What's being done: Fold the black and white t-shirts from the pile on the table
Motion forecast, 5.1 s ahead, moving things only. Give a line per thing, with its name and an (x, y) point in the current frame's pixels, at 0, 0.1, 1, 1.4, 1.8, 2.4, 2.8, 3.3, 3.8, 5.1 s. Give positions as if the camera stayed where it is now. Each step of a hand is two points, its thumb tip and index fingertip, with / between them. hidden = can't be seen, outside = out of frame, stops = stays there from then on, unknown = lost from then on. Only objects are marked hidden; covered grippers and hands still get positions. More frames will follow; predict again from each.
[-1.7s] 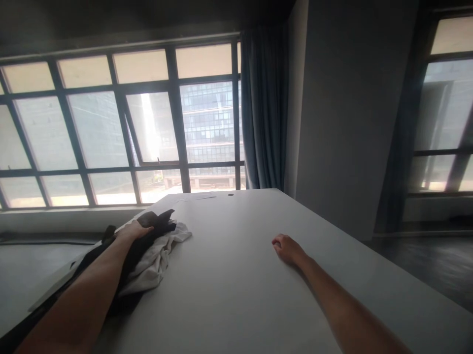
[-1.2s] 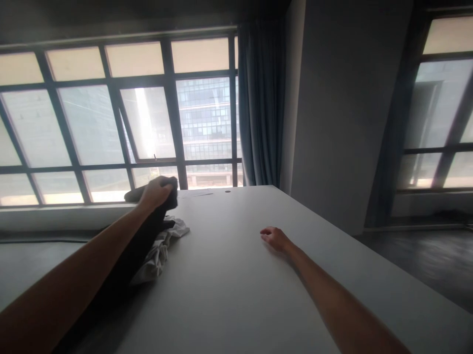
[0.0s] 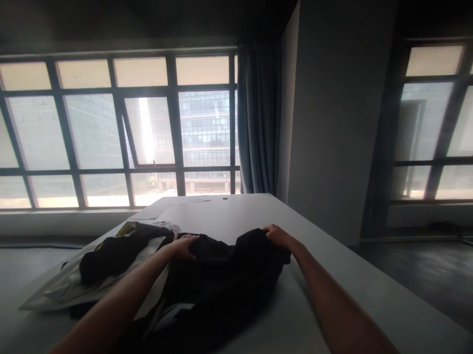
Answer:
black Nike t-shirt: (222, 290) (227, 289) (231, 284) (230, 285) (232, 279) (222, 262) (228, 248) (235, 255) (239, 264) (245, 284)
left hand: (193, 263)/(199, 238) (198, 263)/(201, 243) (192, 226)/(192, 225) (198, 237)/(198, 230) (185, 223)/(188, 221) (216, 255)/(210, 243) unknown
right hand: (267, 239)/(261, 241) (274, 248)/(269, 246) (268, 232)/(269, 227) (267, 230)/(272, 230) (266, 235)/(265, 232) (240, 258)/(246, 243) (251, 238)/(252, 230) (269, 241)/(270, 235) (300, 267)/(292, 263) (285, 227)/(283, 227)

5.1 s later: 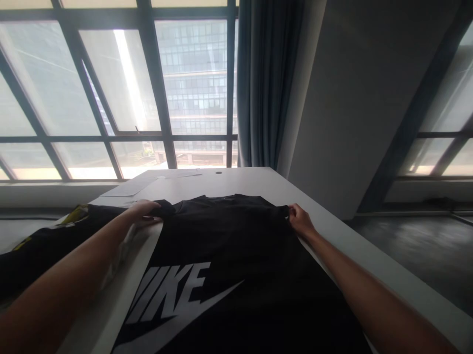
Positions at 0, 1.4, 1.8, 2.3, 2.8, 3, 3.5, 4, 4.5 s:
black Nike t-shirt: (233, 275) (247, 271) (248, 271) (247, 272) (249, 271) (250, 272) (252, 272) (244, 258) (228, 261)
left hand: (161, 205)/(158, 207) (201, 205)/(205, 197) (218, 201)/(223, 201) (204, 198)/(198, 195) (196, 198)/(193, 196) (207, 204)/(205, 198) (204, 206)/(200, 201) (208, 216)/(207, 209) (206, 211)/(208, 212)
right hand: (288, 209)/(285, 208) (277, 218)/(275, 213) (277, 218)/(275, 213) (277, 218)/(275, 213) (278, 217)/(275, 213) (278, 217)/(276, 213) (277, 215)/(277, 212) (269, 191)/(261, 186) (223, 214)/(222, 208)

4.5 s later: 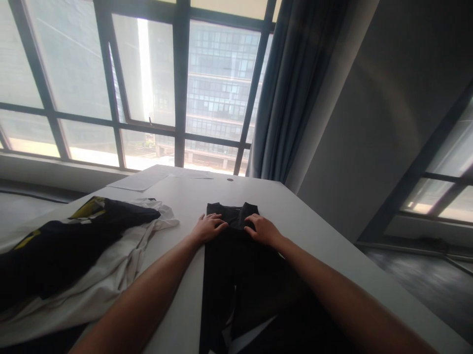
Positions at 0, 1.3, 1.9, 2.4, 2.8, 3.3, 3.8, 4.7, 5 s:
black Nike t-shirt: (248, 285) (241, 276) (237, 258) (236, 253) (242, 242) (250, 249) (263, 277) (256, 284) (256, 284)
left hand: (227, 223)/(226, 224) (216, 223)/(221, 222) (220, 223)/(222, 222) (218, 219)/(221, 218) (218, 222)/(217, 223) (210, 269)/(206, 259) (229, 310)/(236, 301) (228, 353)/(234, 348) outside
right hand: (245, 229)/(243, 223) (231, 229)/(235, 218) (233, 205)/(237, 202) (229, 213)/(234, 209) (264, 229)/(272, 222) (305, 267)/(300, 262) (313, 278)/(309, 274) (281, 315)/(275, 303) (297, 308)/(288, 298)

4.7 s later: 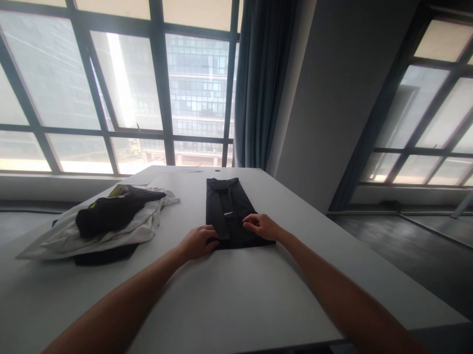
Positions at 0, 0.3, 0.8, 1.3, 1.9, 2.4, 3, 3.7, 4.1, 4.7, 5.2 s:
black Nike t-shirt: (231, 214) (232, 217) (232, 221) (228, 221) (223, 227) (221, 231) (221, 231) (221, 233) (220, 233) (224, 232) (220, 228)
left hand: (217, 242)/(220, 242) (216, 250)/(219, 250) (201, 246)/(209, 240) (208, 240)/(207, 239) (205, 218)/(205, 213) (204, 247)/(205, 233) (200, 236)/(198, 217) (199, 242)/(195, 223) (192, 221)/(193, 212) (219, 236)/(219, 223) (210, 236)/(208, 222)
right hand: (244, 226)/(243, 225) (257, 228)/(253, 226) (268, 232)/(254, 227) (259, 234)/(257, 234) (248, 226)/(244, 219) (246, 228)/(241, 218) (244, 227)/(240, 215) (250, 231)/(241, 221) (246, 228)/(240, 220) (237, 227)/(234, 219) (232, 232)/(233, 220)

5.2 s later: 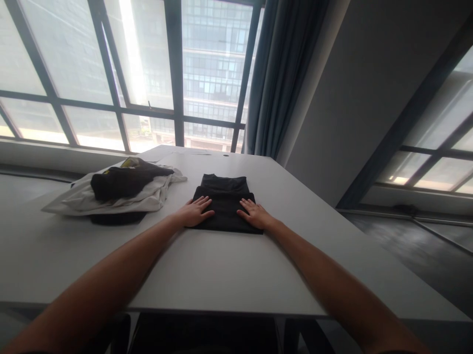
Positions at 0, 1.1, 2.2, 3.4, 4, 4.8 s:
black Nike t-shirt: (225, 206) (226, 205) (226, 215) (231, 213) (238, 218) (278, 199)
left hand: (214, 212)/(213, 200) (193, 229)/(204, 211) (204, 208)/(205, 193) (216, 214)/(213, 202) (219, 235)/(232, 222) (203, 214)/(208, 207)
right hand: (236, 211)/(237, 201) (260, 225)/(249, 215) (250, 210)/(247, 202) (237, 212)/(242, 202) (249, 210)/(253, 199) (271, 212)/(267, 203)

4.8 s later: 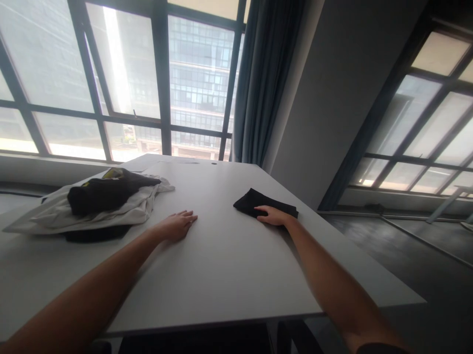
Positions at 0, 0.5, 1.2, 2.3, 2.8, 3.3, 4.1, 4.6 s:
black Nike t-shirt: (262, 206) (288, 208) (289, 200) stops
black t-shirt with yellow print: (107, 192) (107, 192) (108, 194) (226, 232) (224, 226) (214, 201) (219, 213) (221, 223)
left hand: (192, 224)/(197, 217) (191, 223)/(197, 217) (135, 188)/(128, 182) (197, 212)/(200, 210) (210, 223)/(208, 217) (172, 188)/(173, 187) (186, 204)/(192, 204) (195, 218)/(196, 211)
right hand: (258, 218)/(254, 210) (283, 219)/(288, 213) (275, 208)/(277, 207) (241, 212)/(236, 210) (248, 202)/(246, 200) (266, 195)/(265, 193) (261, 188)/(257, 194) (259, 200)/(261, 204)

